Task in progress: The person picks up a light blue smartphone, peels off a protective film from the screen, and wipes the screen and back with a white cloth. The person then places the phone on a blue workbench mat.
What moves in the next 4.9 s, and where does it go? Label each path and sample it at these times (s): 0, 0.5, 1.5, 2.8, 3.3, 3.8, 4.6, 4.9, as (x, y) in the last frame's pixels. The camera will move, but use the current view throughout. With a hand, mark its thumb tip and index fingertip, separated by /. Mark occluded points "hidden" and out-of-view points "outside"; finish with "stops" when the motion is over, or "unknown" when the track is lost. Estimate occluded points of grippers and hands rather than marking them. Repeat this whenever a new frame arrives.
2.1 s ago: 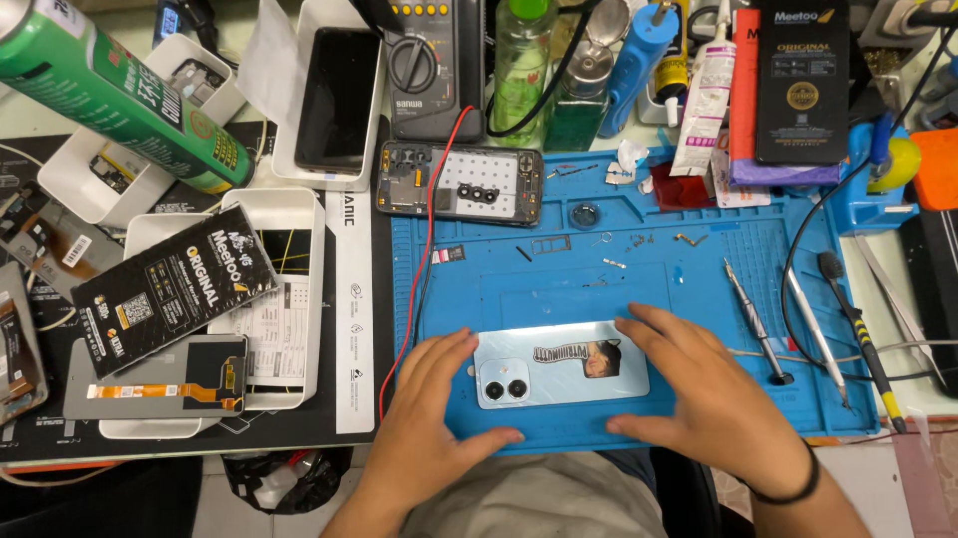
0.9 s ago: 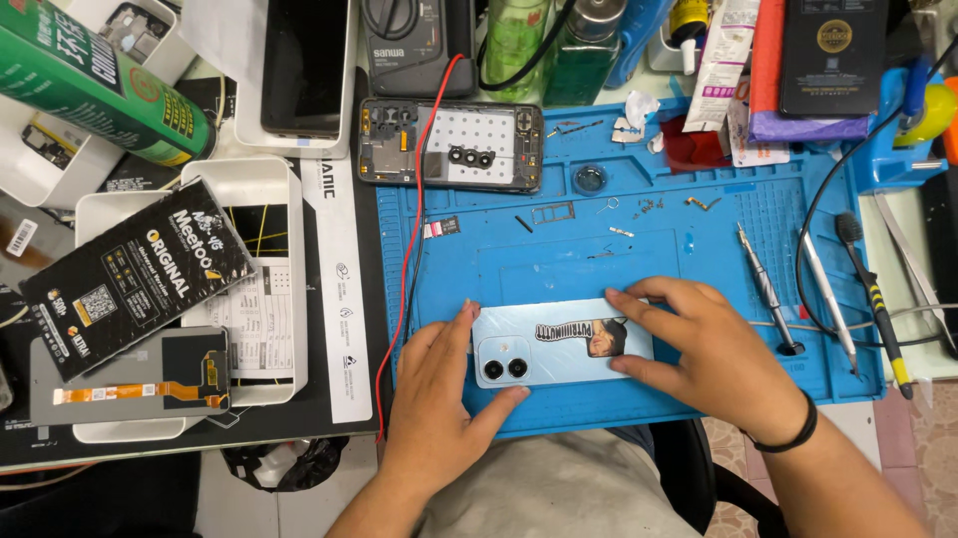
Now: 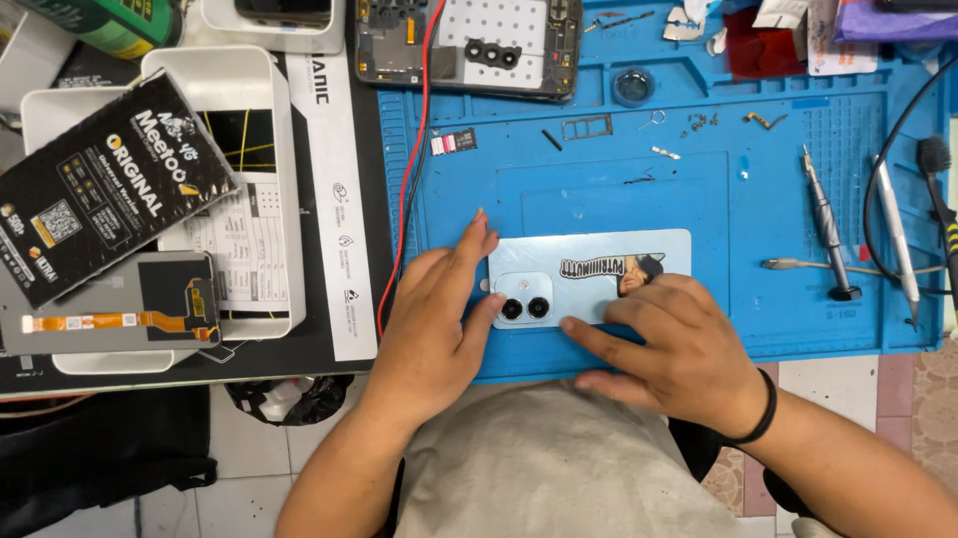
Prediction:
light blue smartphone: (590, 278) (591, 280) (597, 290) (569, 294) (556, 289) (562, 283) (568, 276) (569, 276)
left hand: (497, 304)/(479, 216) (497, 298)/(479, 214) (546, 317)/(522, 214) (542, 291)/(562, 246) (554, 277)/(548, 238) (548, 278)/(560, 247) (502, 253)/(561, 233) (501, 255)/(560, 236)
right hand: (583, 381)/(571, 332) (637, 391)/(642, 326) (609, 338)/(611, 234) (625, 341)/(656, 289) (610, 337)/(618, 278) (615, 335)/(633, 273) (609, 330)/(632, 269) (608, 328)/(633, 265)

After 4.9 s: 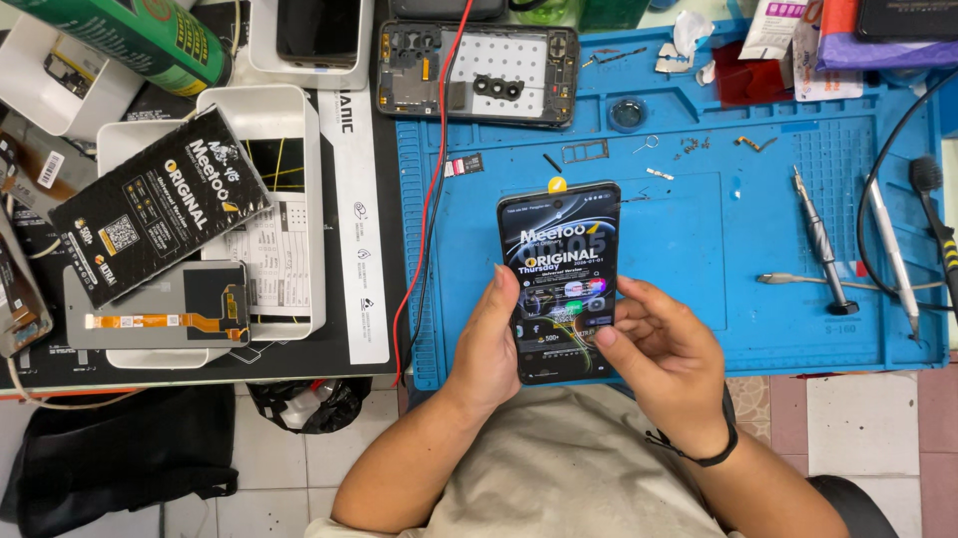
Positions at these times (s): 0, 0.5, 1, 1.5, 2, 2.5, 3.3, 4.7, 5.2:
printed protective screen film: (563, 281) (562, 282) (564, 279) (566, 272) (574, 279) (578, 283) (562, 265) (877, 312) (836, 228)
left hand: (500, 265)/(556, 249) (500, 267)/(557, 253) (501, 266)/(558, 254) (502, 257)/(565, 247) (509, 279)/(565, 277) (513, 279)/(566, 274) (499, 267)/(553, 261) (480, 260)/(549, 244) (482, 267)/(550, 254)
right hand: (603, 335)/(624, 275) (570, 314)/(589, 233) (605, 382)/(615, 334) (626, 340)/(633, 294) (622, 353)/(632, 309) (623, 226)/(625, 178) (605, 353)/(610, 331) (840, 350)/(848, 342) (733, 323)/(757, 292)

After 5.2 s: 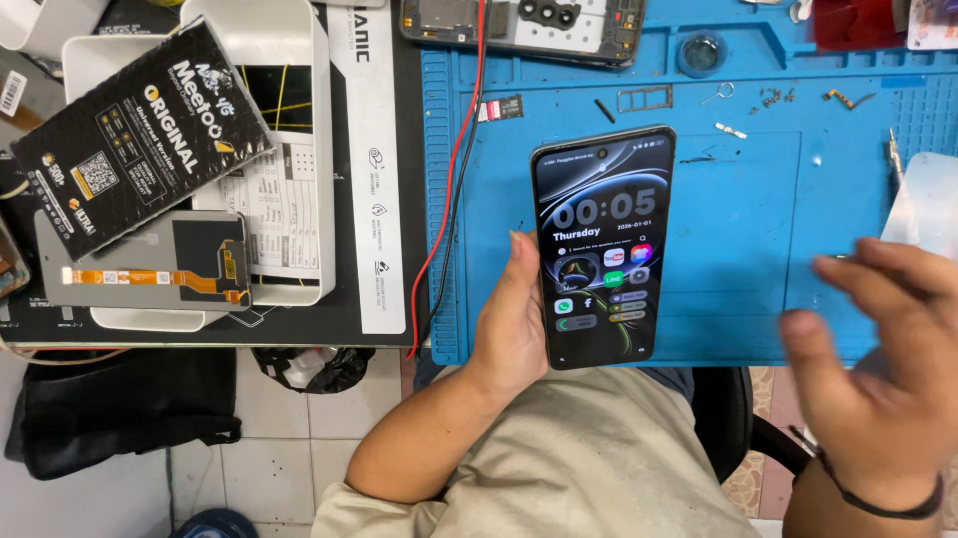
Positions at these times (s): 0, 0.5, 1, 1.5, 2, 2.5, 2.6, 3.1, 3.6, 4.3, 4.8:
light blue smartphone: (602, 250) (615, 257) (619, 257) (616, 258) (614, 266) (607, 282) (606, 283) (655, 298) (678, 318) (643, 260) (612, 265)
left hand: (514, 236)/(594, 223) (527, 241)/(603, 231) (528, 238)/(597, 242) (535, 239)/(613, 238) (524, 243)/(554, 274) (523, 238)/(583, 233) (522, 239)/(581, 232) (563, 290)/(608, 270) (629, 332)/(630, 265) (625, 254)/(625, 198) (599, 239)/(607, 197)
right hand: (798, 317)/(832, 283) (630, 273)/(678, 159) (632, 360)/(659, 285) (666, 322)/(691, 257) (670, 323)/(680, 269) (669, 342)/(678, 292) (667, 346)/(676, 295) (726, 299)/(767, 223) (711, 344)/(764, 308) (751, 266)/(740, 206) (693, 281)/(682, 272)

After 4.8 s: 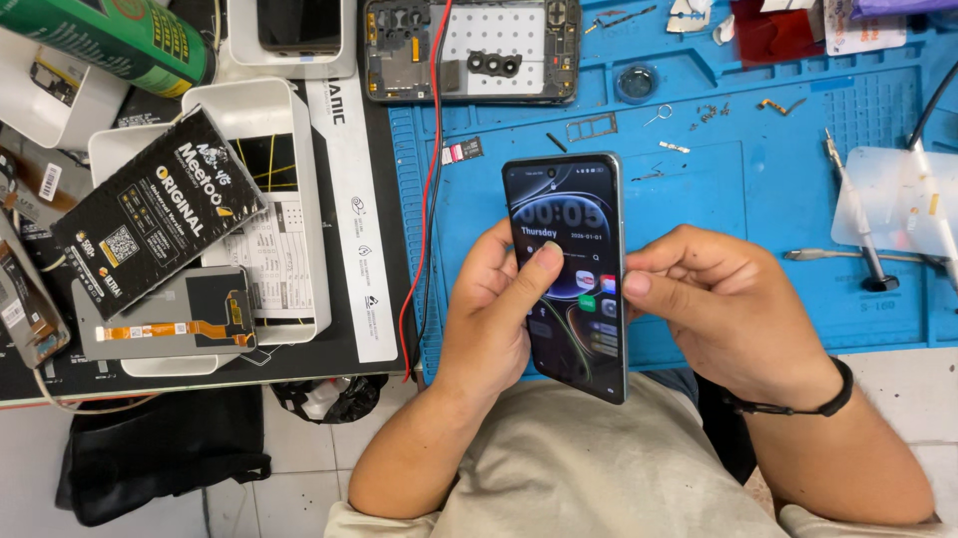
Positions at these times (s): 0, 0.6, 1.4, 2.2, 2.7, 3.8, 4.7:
light blue smartphone: (569, 276) (565, 277) (541, 258) (530, 280) (535, 261) (563, 306) (563, 306)
left hand: (548, 254)/(555, 217) (533, 243)/(555, 217) (536, 247)/(542, 241) (496, 268)/(495, 225) (513, 278)/(496, 244) (466, 417)/(448, 372) (461, 399)/(449, 386)
right hand: (644, 285)/(632, 277) (615, 340)/(609, 260) (566, 379)/(579, 260) (571, 327)/(597, 307) (604, 302)/(623, 275) (739, 341)/(743, 329) (769, 496)/(744, 485)

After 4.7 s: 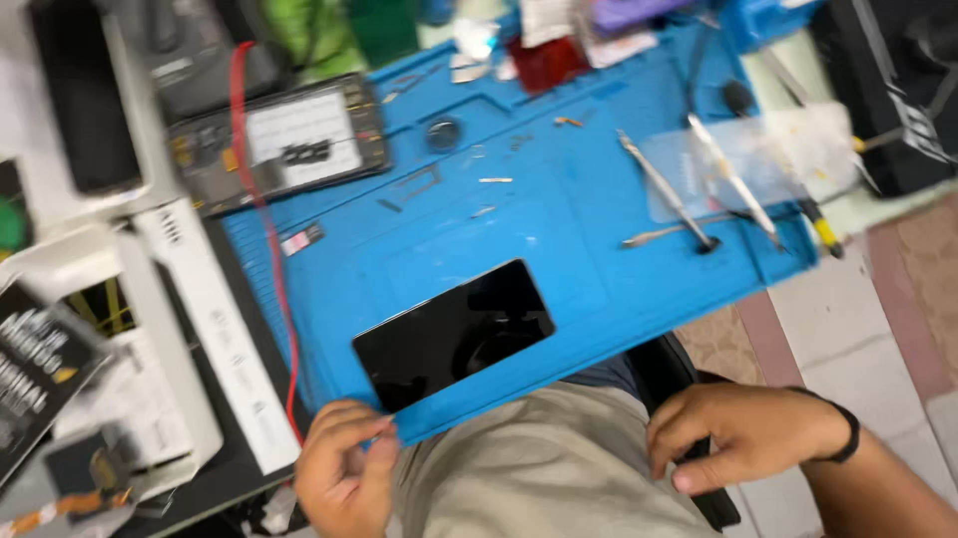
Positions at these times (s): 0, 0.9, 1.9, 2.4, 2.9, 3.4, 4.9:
white cloth: hidden hidden hidden hidden hidden outside (518, 314)
left hand: (392, 439)/(381, 428) (386, 408)/(389, 385) unknown
right hand: (696, 473)/(679, 469) (782, 465)/(747, 452) outside outside outside outside (585, 310)/(548, 271)

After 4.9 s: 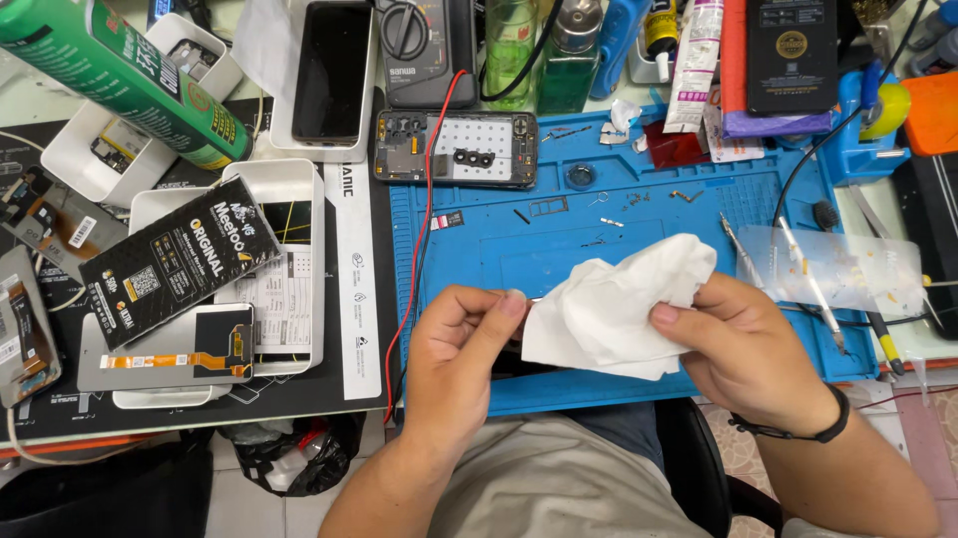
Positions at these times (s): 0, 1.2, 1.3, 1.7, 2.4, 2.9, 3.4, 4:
white cloth: (617, 311) (612, 371) (610, 370) (616, 362) (605, 370) outside hidden hidden
left hand: (518, 311)/(519, 304) (548, 382)/(560, 388) (547, 383)/(564, 390) (566, 359)/(577, 342) (567, 374)/(554, 355) (495, 360)/(479, 352) (581, 408)/(570, 349) (592, 416)/(580, 323)
right hand: (668, 320)/(637, 287) (683, 402)/(663, 424) (691, 398)/(664, 421) (666, 336)/(653, 312) (605, 379)/(594, 327) (626, 53)/(606, 13) (597, 56)/(587, 52) (612, 36)/(621, 49)

